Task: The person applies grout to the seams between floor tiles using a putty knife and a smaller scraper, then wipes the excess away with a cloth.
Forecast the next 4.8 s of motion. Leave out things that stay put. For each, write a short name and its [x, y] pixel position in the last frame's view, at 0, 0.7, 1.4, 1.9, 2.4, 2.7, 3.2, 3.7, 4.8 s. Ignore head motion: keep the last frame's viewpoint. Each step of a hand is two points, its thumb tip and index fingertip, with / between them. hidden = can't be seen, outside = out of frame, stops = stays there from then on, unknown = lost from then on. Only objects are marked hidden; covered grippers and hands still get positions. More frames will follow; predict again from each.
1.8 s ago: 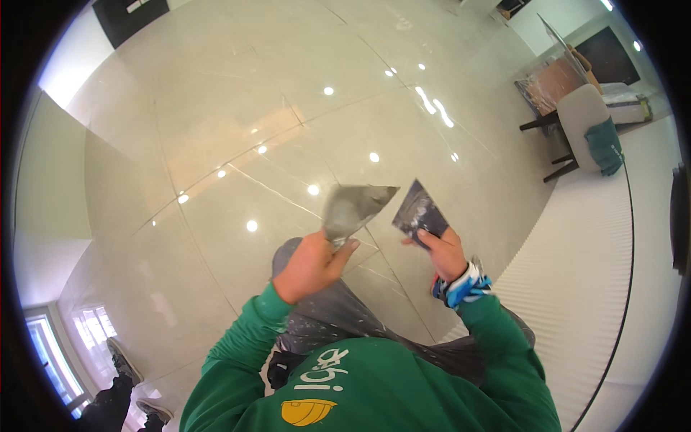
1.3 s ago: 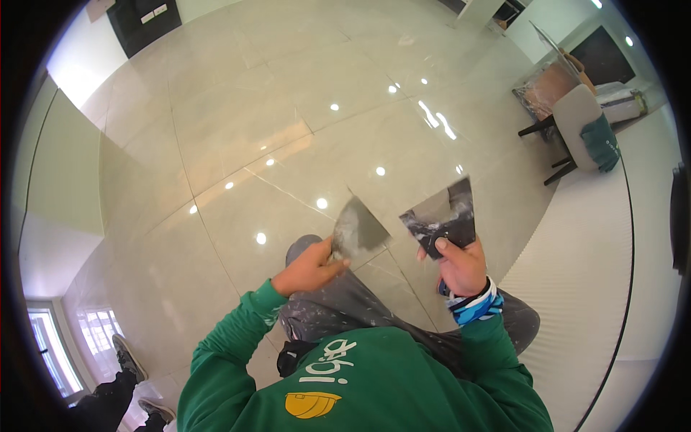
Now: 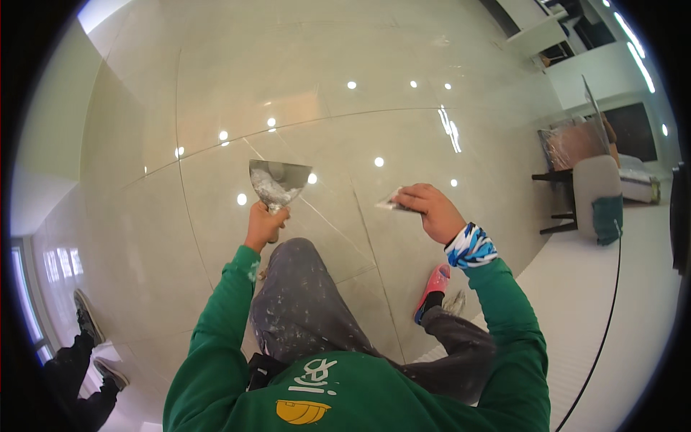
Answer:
wide putty knife with wooden handle: [278, 186] [269, 148] [269, 153] [270, 156] [270, 162] [270, 165] [269, 166] [271, 171] [266, 161]
small dark rectangular scraper: [399, 203] [330, 100] [335, 105] [337, 125] [342, 144] [348, 156] [356, 168] [354, 192] [322, 122]
left hand: [290, 206]/[287, 205] [275, 157]/[270, 150] [274, 162]/[269, 156] [274, 166]/[269, 159] [275, 172]/[269, 165] [275, 175]/[270, 167] [274, 176]/[268, 169] [276, 181]/[270, 174] [271, 172]/[266, 165]
right hand: [422, 204]/[399, 194] [337, 97]/[329, 100] [342, 104]/[333, 108] [346, 122]/[337, 126] [351, 143]/[341, 146] [356, 157]/[347, 159] [362, 170]/[355, 170] [362, 194]/[355, 193] [336, 123]/[327, 123]

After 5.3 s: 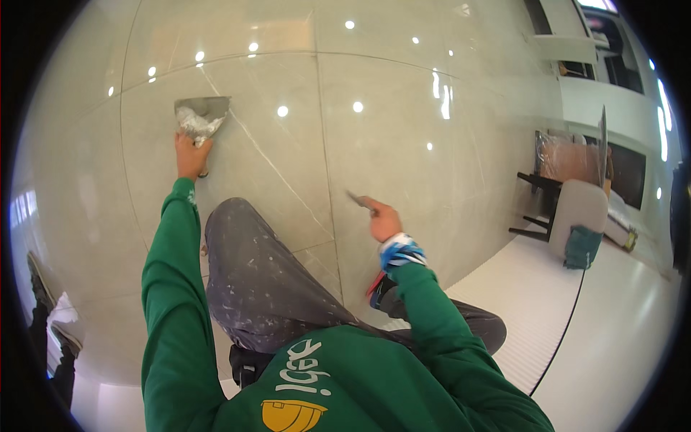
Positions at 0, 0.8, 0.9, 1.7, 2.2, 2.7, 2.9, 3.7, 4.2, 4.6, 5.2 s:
wide putty knife with wooden handle: [201, 120] outside outside [516, 422] [476, 347] [456, 329] [430, 276] [389, 246] [387, 249] [384, 247] [371, 244]
small dark rectangular scraper: [357, 200] [515, 391] [530, 411] [538, 419] [496, 371] [503, 365] [490, 325] [370, 273] [375, 269] [368, 280] [361, 277]
left hand: [212, 140]/[205, 132] outside outside outside/[502, 422] [461, 368]/[460, 357] [434, 335]/[458, 329] [417, 296]/[416, 289] [388, 263]/[379, 262] [386, 265]/[376, 264] [382, 264]/[372, 263] [371, 262]/[362, 254]
right hand: [372, 214]/[365, 201] [513, 406]/[525, 402] [518, 421]/[529, 408] [533, 417]/[549, 419] [500, 378]/[496, 369] [508, 366]/[504, 361] [489, 334]/[483, 326] [365, 283]/[369, 273] [373, 284]/[376, 274] [362, 295]/[367, 283] [372, 286]/[366, 277]

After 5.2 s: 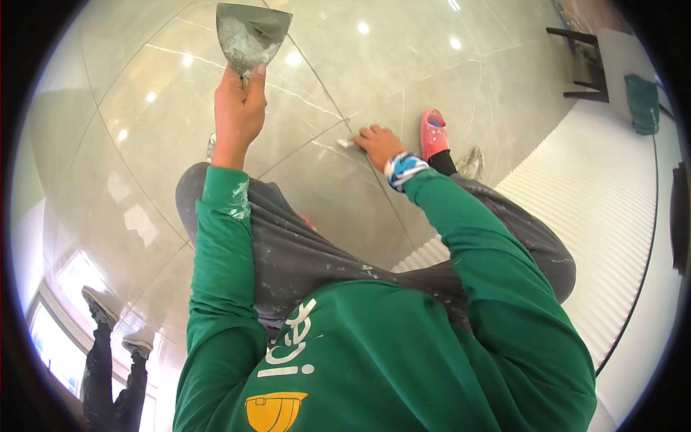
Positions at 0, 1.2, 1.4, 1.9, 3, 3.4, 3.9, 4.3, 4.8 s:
wide putty knife with wooden handle: [249, 42] hidden hidden hidden [531, 74] [520, 63] [518, 38] [465, 98] [527, 66]
small dark rectangular scraper: [350, 141] hidden hidden hidden [526, 90] [509, 79] [501, 59] [453, 111] [513, 85]
crumpled grayish cloth: [471, 164] [471, 164] [471, 164] [471, 164] [500, 174] [447, 124] [496, 111] [497, 136] [508, 132]

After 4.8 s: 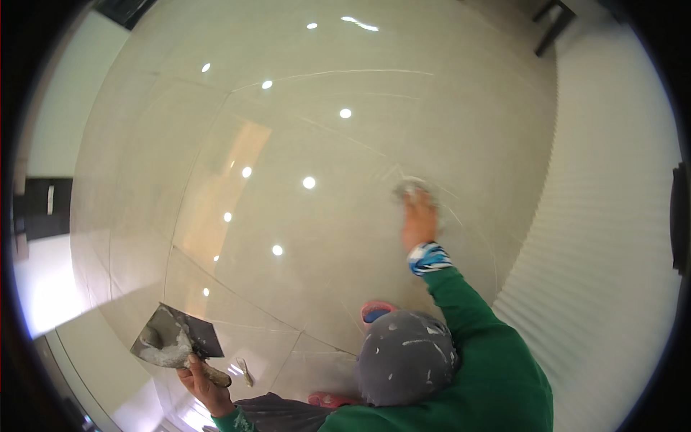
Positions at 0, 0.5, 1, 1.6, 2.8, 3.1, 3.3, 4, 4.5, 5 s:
wide putty knife with wooden handle: [164, 342] outside outside hidden [169, 374] [249, 406] [239, 420] outside outside outside
small dark rectangular scraper: [203, 337] [204, 431] outside hidden [204, 386] [283, 408] [283, 419] outside outside outside
crumpled grayish cloth: [415, 193] [255, 124] [237, 116] [251, 125] [511, 207] [542, 175] [519, 149] stops
left hand: [185, 362]/[182, 351] outside/[192, 430] outside outside [214, 413]/[195, 401] [274, 423]/[265, 408] outside/[249, 412] outside outside outside
right hand: [413, 211]/[412, 190] [232, 139]/[235, 129] [215, 128]/[215, 118] [223, 108]/[224, 93] [510, 223]/[520, 211] [541, 203]/[555, 194] [520, 264]/[527, 235] outside outside outside

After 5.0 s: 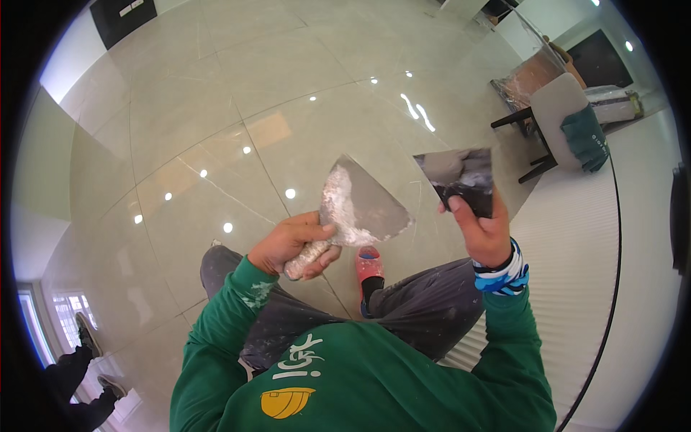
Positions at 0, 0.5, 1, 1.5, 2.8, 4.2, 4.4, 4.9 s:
wide putty knife with wooden handle: [354, 212] [351, 193] [321, 159] [230, 215] [196, 242] [179, 259] [180, 253] [187, 244]
small dark rectangular scraper: [459, 180] [433, 175] [409, 163] [414, 169] [398, 183] [368, 212] [411, 174] [369, 191]
left hand: [330, 220]/[344, 230] [338, 211]/[345, 223] [312, 176]/[316, 181] [230, 227]/[234, 235] [200, 260]/[206, 263] [184, 276]/[193, 280] [185, 274]/[194, 278] [193, 259]/[201, 263]
right hand: [452, 203]/[449, 174] [449, 190]/[420, 165] [429, 162]/[411, 160] [425, 169]/[415, 167] [403, 189]/[396, 187] [383, 213]/[374, 206] [412, 181]/[410, 175] [374, 197]/[375, 195]

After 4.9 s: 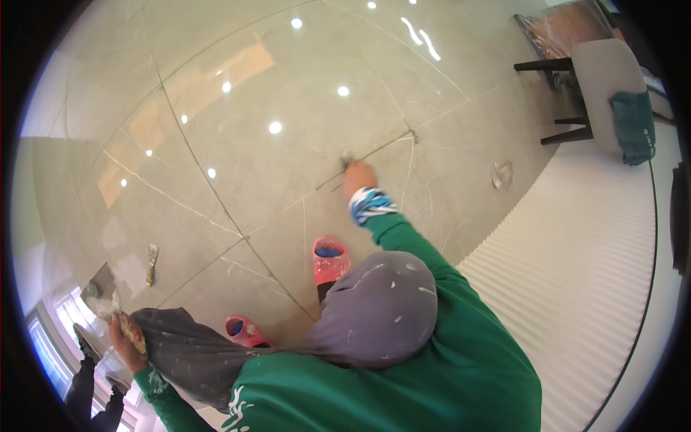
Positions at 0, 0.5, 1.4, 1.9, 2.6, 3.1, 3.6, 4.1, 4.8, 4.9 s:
wide putty knife with wooden handle: [103, 297] [231, 249] [176, 397] outside [109, 364] [125, 296] [124, 295] [129, 292] [123, 296] [131, 292]
small dark rectangular scraper: [348, 162] [329, 184] outside outside [187, 410] [310, 213] [307, 206] [301, 225] [265, 241] [260, 241]
left hand: [113, 312]/[123, 314] [217, 270]/[231, 274] [160, 378]/[139, 391] outside [123, 386]/[132, 376] [135, 314]/[140, 305] [132, 314]/[136, 305] [134, 312]/[140, 305] [133, 313]/[139, 306] [138, 311]/[144, 305]
right hand: [354, 172]/[356, 168] [339, 212]/[327, 182] outside outside [217, 429]/[179, 406] [332, 217]/[312, 207] [319, 212]/[312, 203] [306, 232]/[298, 223] [278, 248]/[268, 237] [273, 251]/[264, 240]

